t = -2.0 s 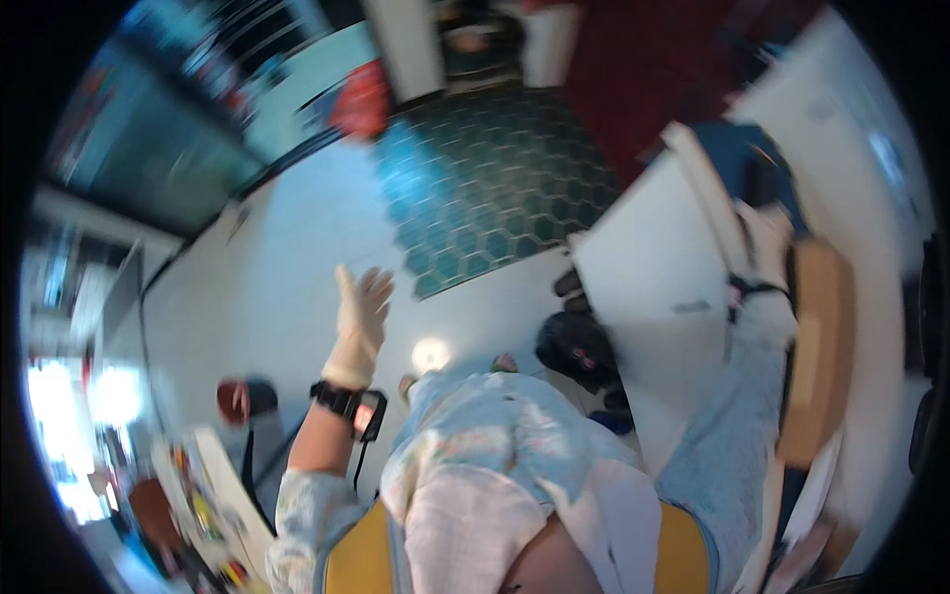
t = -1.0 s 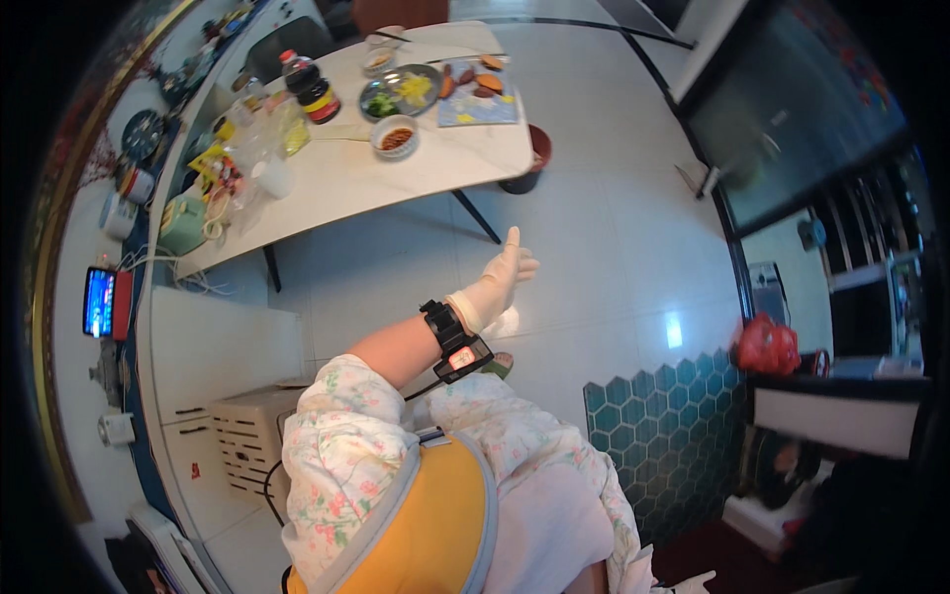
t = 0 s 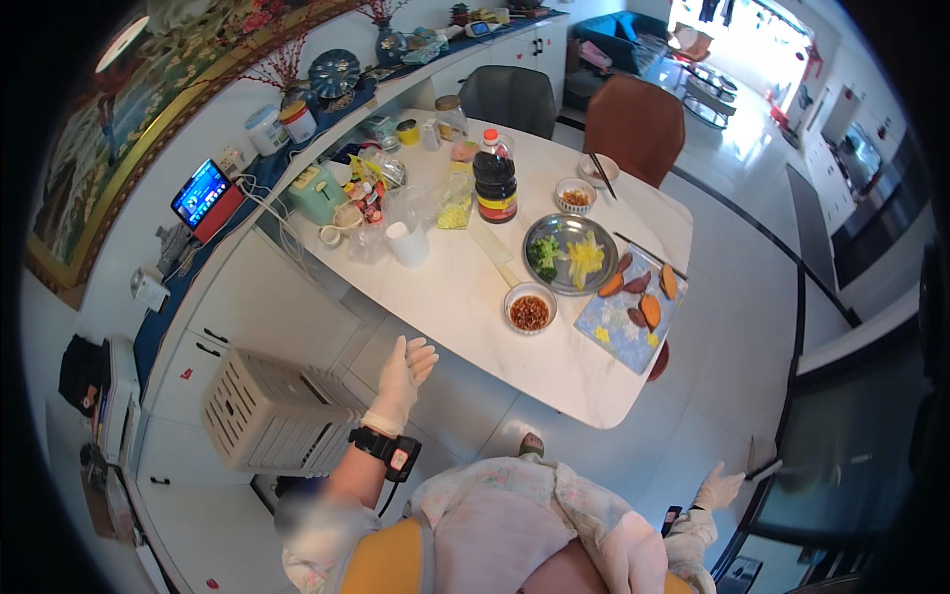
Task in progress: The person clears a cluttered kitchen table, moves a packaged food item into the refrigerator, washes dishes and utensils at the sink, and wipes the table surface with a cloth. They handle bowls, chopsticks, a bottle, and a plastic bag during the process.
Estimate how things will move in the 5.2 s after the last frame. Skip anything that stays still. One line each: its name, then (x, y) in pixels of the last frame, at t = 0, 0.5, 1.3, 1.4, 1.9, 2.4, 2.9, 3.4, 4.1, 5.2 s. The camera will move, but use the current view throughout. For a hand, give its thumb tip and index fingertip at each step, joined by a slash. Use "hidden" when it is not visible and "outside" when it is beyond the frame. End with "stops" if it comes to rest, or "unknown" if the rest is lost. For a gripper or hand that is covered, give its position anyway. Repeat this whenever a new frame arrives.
stack of white cups: (407, 242) (407, 242) (407, 242) (407, 242) (407, 242) (407, 242) (425, 243) (452, 162) (466, 163) (466, 163)
clear plastic bag: (411, 208) (411, 208) (411, 208) (411, 208) (411, 208) (411, 208) (428, 203) (418, 216) (439, 237) (477, 241)
left hand: (400, 338)/(423, 342) (374, 403)/(390, 408) (318, 457)/(328, 452) (331, 433)/(341, 428) (415, 349)/(405, 343) (395, 282)/(376, 273) (410, 258)/(403, 222) (400, 263)/(395, 263) (415, 291)/(407, 247) (401, 285)/(416, 282)
right hand: (723, 465)/(745, 474) (661, 355)/(668, 336) (654, 294)/(677, 281) (672, 311)/(696, 300) (691, 317)/(713, 308) (550, 253)/(558, 226) (416, 250)/(426, 219) (450, 153)/(470, 138) (452, 151)/(471, 123) (566, 226)/(562, 211)

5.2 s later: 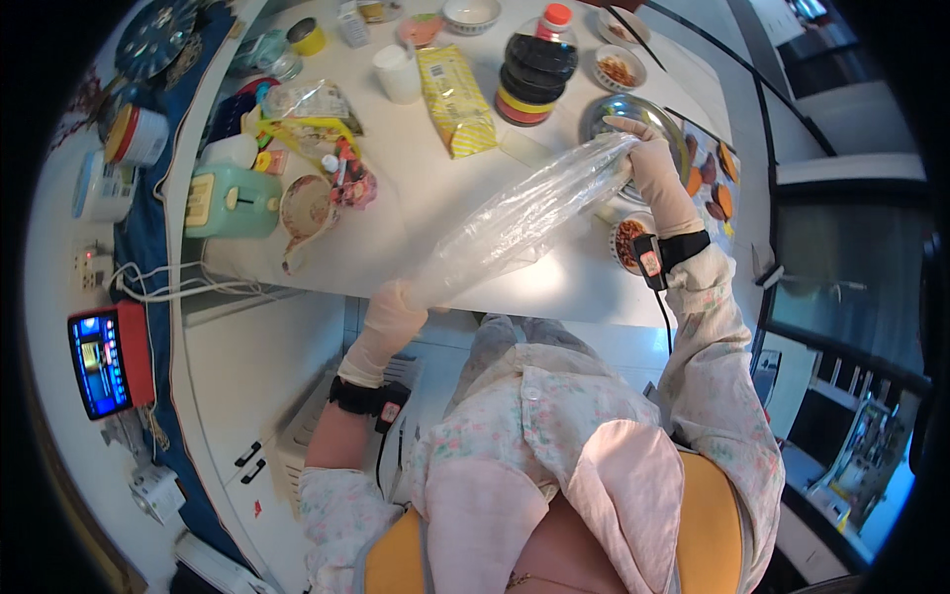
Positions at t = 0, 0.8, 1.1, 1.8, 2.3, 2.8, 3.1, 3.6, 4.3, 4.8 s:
clear plastic bag: (520, 218) (594, 231) (643, 257) (652, 317) (637, 325) (592, 290) (656, 372) (621, 286) (631, 287) (616, 310)
left hand: (418, 311)/(433, 293) (517, 278)/(513, 251) (571, 303)/(565, 273) (645, 350)/(630, 313) (660, 301)/(653, 277) (591, 268)/(590, 262) (646, 368)/(651, 357) (625, 280)/(619, 267) (638, 292)/(632, 279) (632, 322)/(619, 303)
right hand: (616, 143)/(602, 119) (691, 202)/(678, 177) (724, 221)/(710, 194) (667, 328)/(655, 284) (647, 289)/(662, 232) (629, 351)/(623, 338) (642, 353)/(631, 344) (649, 303)/(646, 285) (642, 317)/(642, 313) (635, 314)/(636, 300)

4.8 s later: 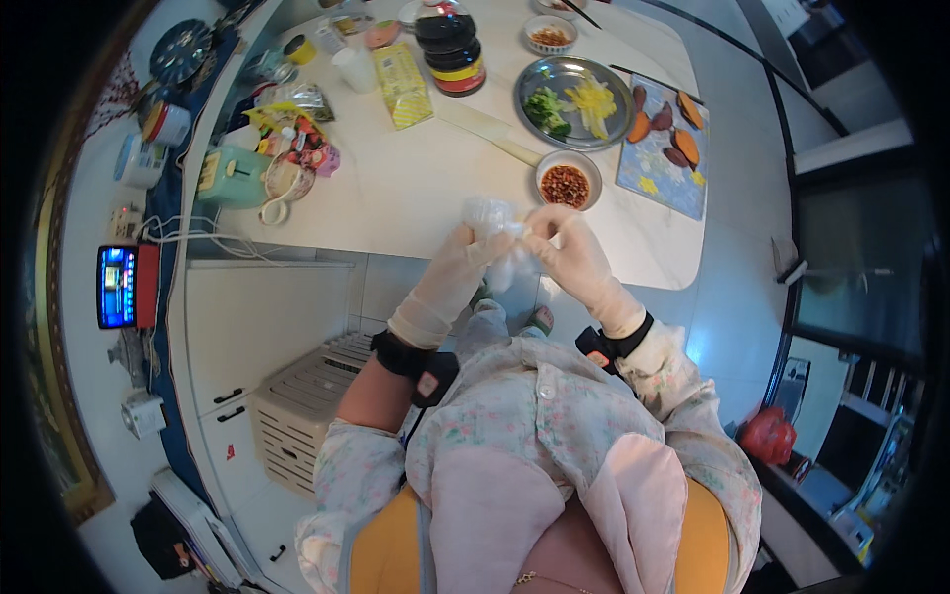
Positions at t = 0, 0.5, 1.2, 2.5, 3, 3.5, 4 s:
clear plastic bag: (494, 235) (423, 204) (373, 161) (373, 149) stops
yellow snack pouch: (278, 116) (278, 116) (278, 116) (255, 144) (239, 129) (222, 63) (272, 71)
clear food packet with red and white label: (298, 101) (298, 101) (298, 101) (298, 106) (333, 73) (327, 34) (342, 28)
left hand: (507, 243)/(506, 232) (457, 200)/(459, 202) (400, 168)/(371, 151) (237, 162)/(236, 153) (225, 147)/(223, 144) (202, 62)/(199, 66) (262, 77)/(260, 80)
right hand: (522, 241)/(525, 227) (455, 223)/(462, 226) (330, 122)/(346, 94) (320, 131)/(299, 85) (335, 77)/(335, 73) (336, 29)/(340, 26) (352, 23)/(357, 21)

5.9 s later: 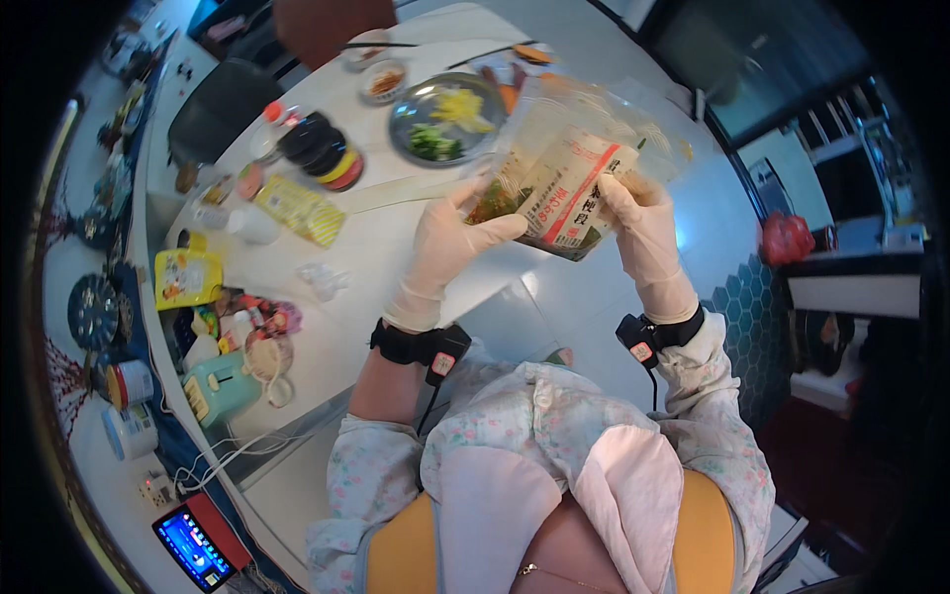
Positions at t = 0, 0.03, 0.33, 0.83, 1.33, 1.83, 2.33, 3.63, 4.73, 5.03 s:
clear food packet with red and white label: (572, 175) (597, 179) (755, 230) (822, 215) (879, 202) (865, 174) (853, 125) (820, 88) (836, 66) (841, 52)
refrigerator door: hidden hidden hidden hidden hidden hidden hidden (805, 19) (854, 76) (853, 75)
left hand: (499, 215)/(496, 188) (541, 215)/(530, 187) (723, 222)/(708, 226) (801, 202)/(798, 208) (854, 175)/(860, 171) (855, 160)/(853, 161) (844, 116)/(844, 118) (821, 97)/(823, 94) (832, 62)/(830, 58) (838, 47)/(835, 43)
right hand: (585, 177)/(578, 162) (619, 185)/(610, 172) (775, 235)/(762, 227) (836, 228)/(828, 222) (884, 211)/(883, 202) (874, 188)/(868, 184) (869, 149)/(861, 142) (780, 14)/(777, 7) (867, 107)/(870, 111) (868, 107)/(870, 111)

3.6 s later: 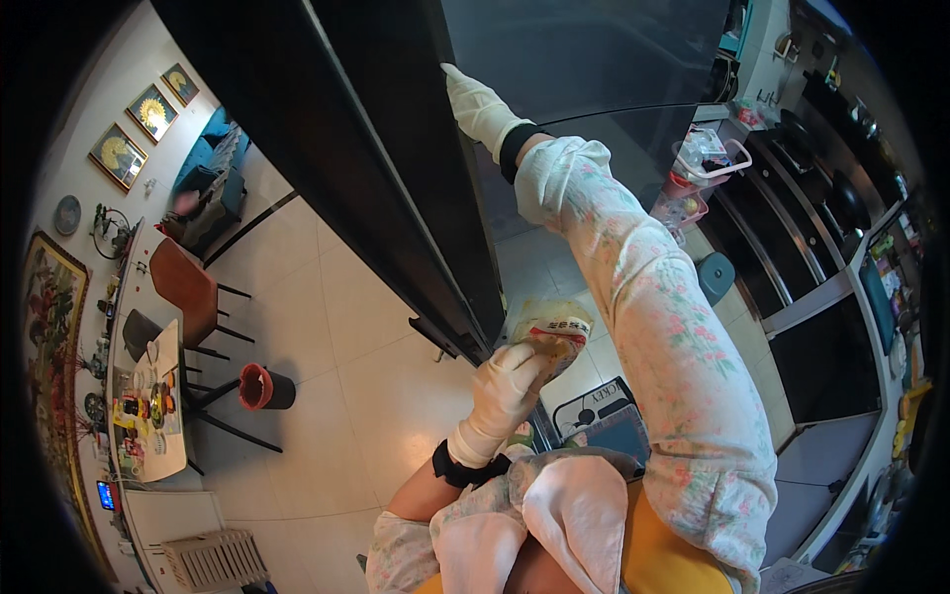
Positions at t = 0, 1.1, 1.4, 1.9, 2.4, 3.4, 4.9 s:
clear food packet with red and white label: (549, 334) (641, 196) (704, 93) (715, 48) (695, 32) (716, 72) hidden
refrigerator door: (594, 59) (820, 163) (826, 157) (822, 161) (824, 171) (821, 162) (812, 134)
left hand: (542, 369)/(544, 360) (582, 196)/(578, 183) (670, 81)/(656, 71) (690, 36)/(688, 33) (659, 29)/(659, 27) (713, 96)/(704, 73) (715, 81)/(716, 78)
right hand: (472, 120)/(465, 104) (856, 269)/(871, 267) (868, 253)/(876, 252) (874, 266)/(875, 260) (876, 272)/(874, 268) (872, 260)/(874, 259) (860, 258)/(867, 253)

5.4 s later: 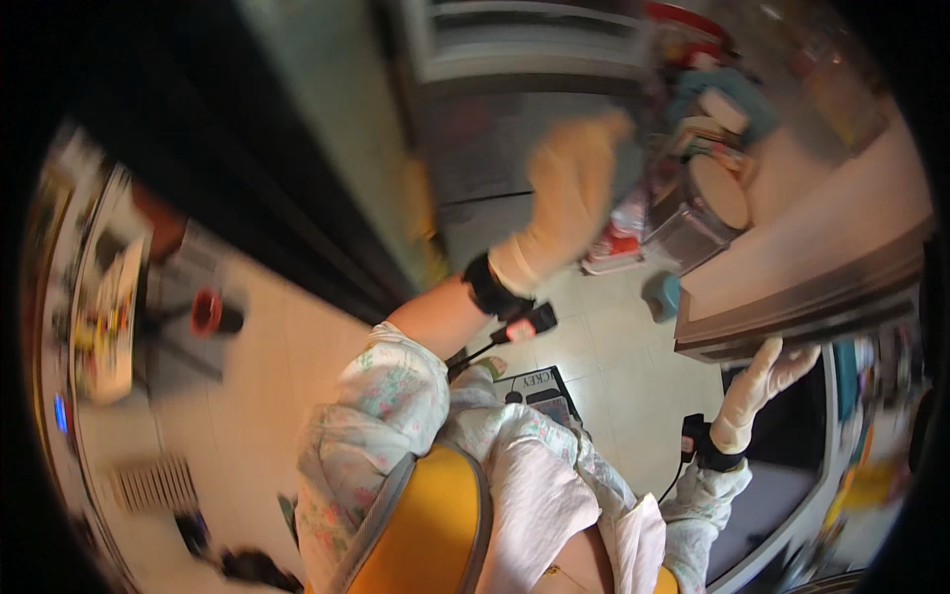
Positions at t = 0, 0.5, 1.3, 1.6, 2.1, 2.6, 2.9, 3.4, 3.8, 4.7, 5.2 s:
refrigerator door: (772, 200) (733, 178) hidden hidden hidden hidden hidden hidden hidden hidden hidden
red spouted pouch: hidden hidden hidden hidden (98, 384) (98, 384) (98, 384) (98, 384) (98, 379) (93, 335) (92, 337)
left hand: (610, 154)/(616, 134) (434, 509)/(436, 499) (187, 542)/(190, 532) (155, 509)/(161, 503) (142, 522)/(150, 519) (108, 449)/(113, 449) (103, 424)/(106, 427) (98, 410)/(96, 410) (85, 389)/(87, 386) (90, 355)/(91, 353) (89, 369)/(89, 364)
right hand: (773, 337)/(816, 331) (697, 190)/(769, 177) (474, 440)/(468, 432) (288, 389)/(304, 368) (137, 391)/(146, 388) (112, 381)/(115, 375) (104, 391)/(100, 377) (95, 388)/(94, 364) (96, 373)/(97, 369) (92, 327)/(93, 325) (91, 332)/(91, 329)

